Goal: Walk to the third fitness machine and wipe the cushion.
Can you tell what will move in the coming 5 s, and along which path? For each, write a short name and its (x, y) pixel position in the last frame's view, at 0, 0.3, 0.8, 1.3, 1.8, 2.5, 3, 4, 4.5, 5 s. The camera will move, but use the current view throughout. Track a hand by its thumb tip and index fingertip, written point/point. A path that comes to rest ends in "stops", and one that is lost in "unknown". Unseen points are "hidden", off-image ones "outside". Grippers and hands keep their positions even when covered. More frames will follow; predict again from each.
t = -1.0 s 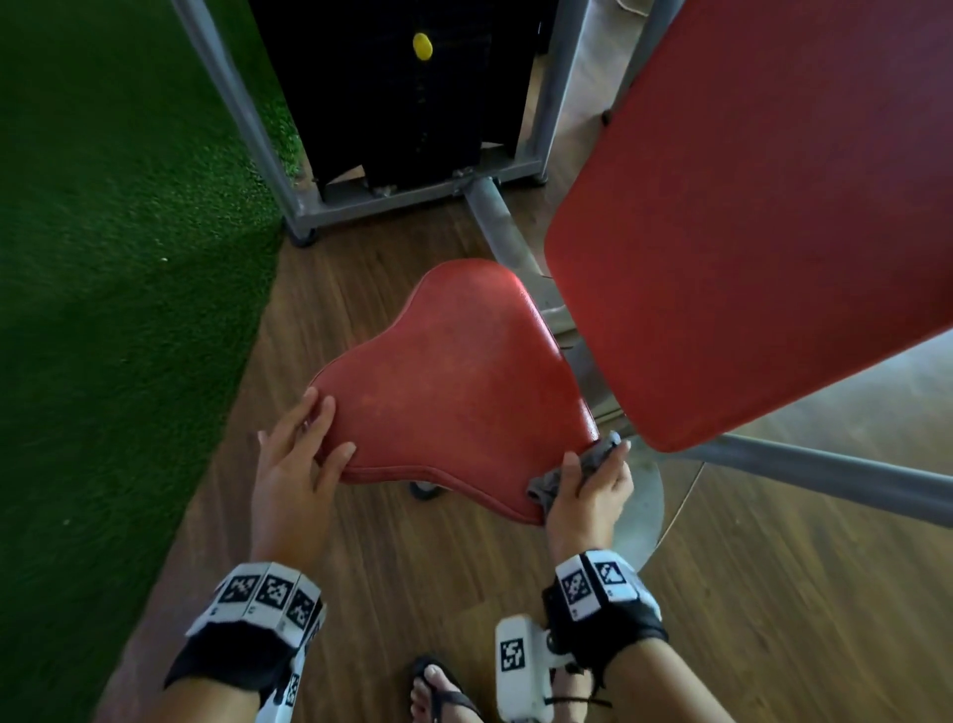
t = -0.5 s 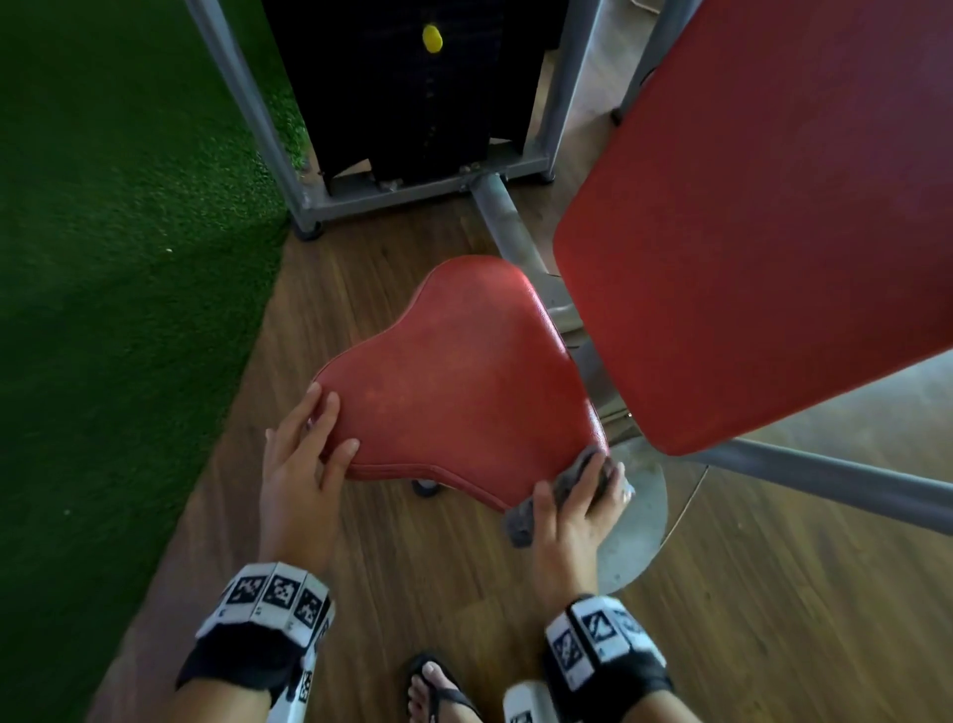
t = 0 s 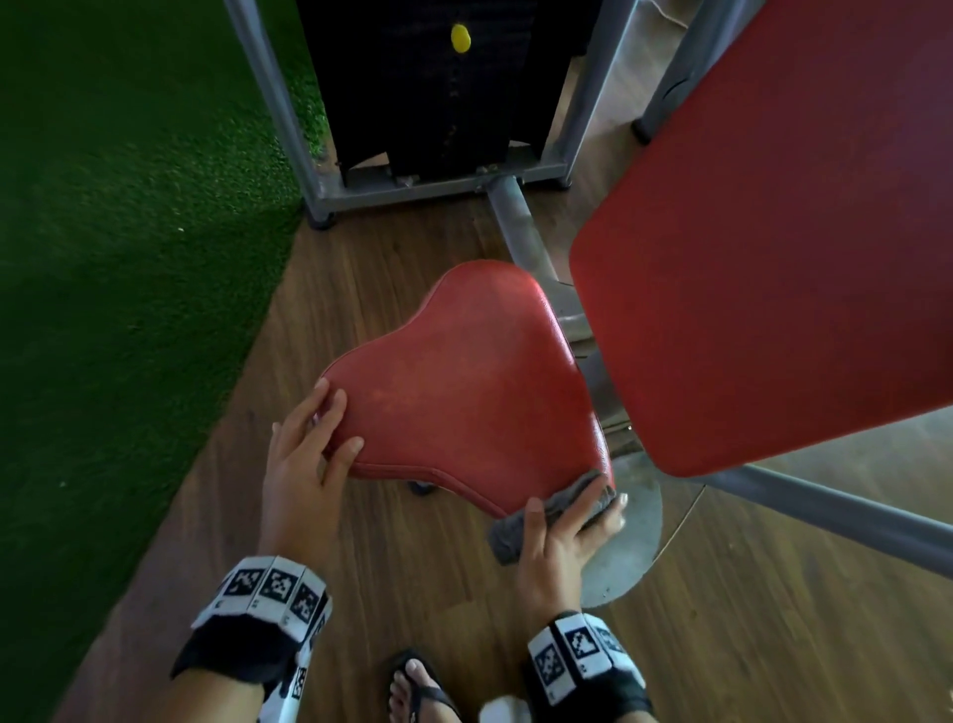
gray cleaning cloth: (548, 516) (566, 441) (431, 369) (429, 341) (422, 375) (376, 352) (488, 302) (515, 274) (390, 400) (476, 365)
left hand: (353, 439)/(337, 389) (352, 440)/(337, 391) (354, 441)/(315, 397) stops
right hand: (532, 496)/(598, 476) (543, 425)/(573, 388) (405, 403)/(388, 351) (413, 340)/(399, 325) (415, 419)/(392, 364) (382, 406)/(327, 369) (482, 294)/(464, 260) (501, 301)/(501, 285) (410, 449)/(376, 403) (458, 414)/(461, 364)

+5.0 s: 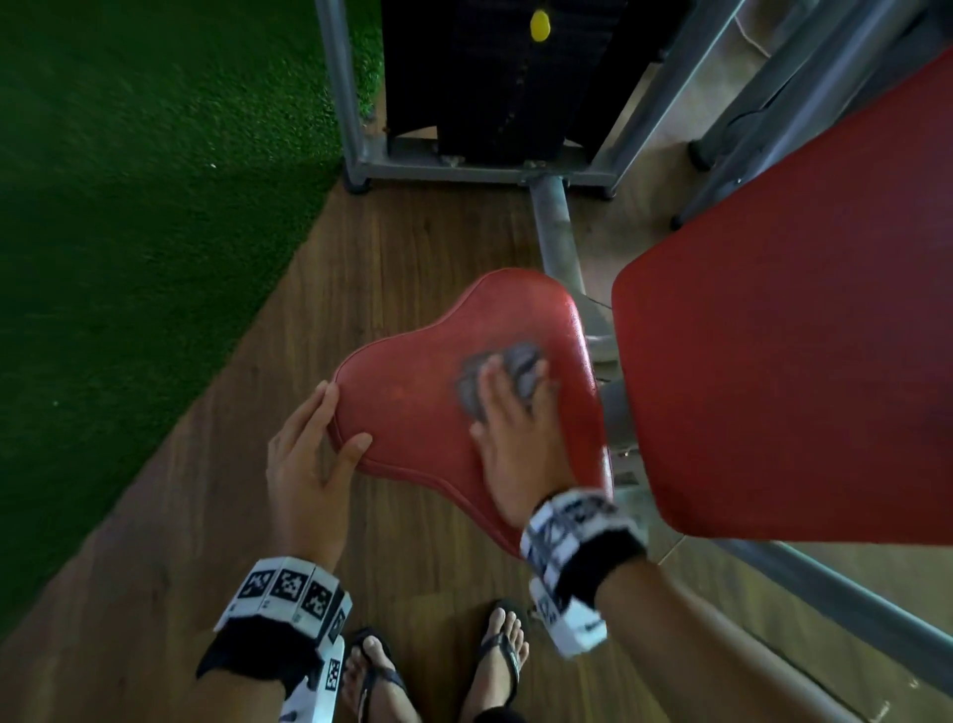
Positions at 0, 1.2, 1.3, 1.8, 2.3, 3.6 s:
gray cleaning cloth: (502, 380) (589, 479) (571, 485) (516, 458) (448, 358) (479, 409)
right hand: (474, 427)/(486, 375) (578, 491)/(597, 433) (560, 501)/(566, 440) (491, 503)/(498, 436) (428, 402)/(435, 340) (464, 471)/(461, 404)

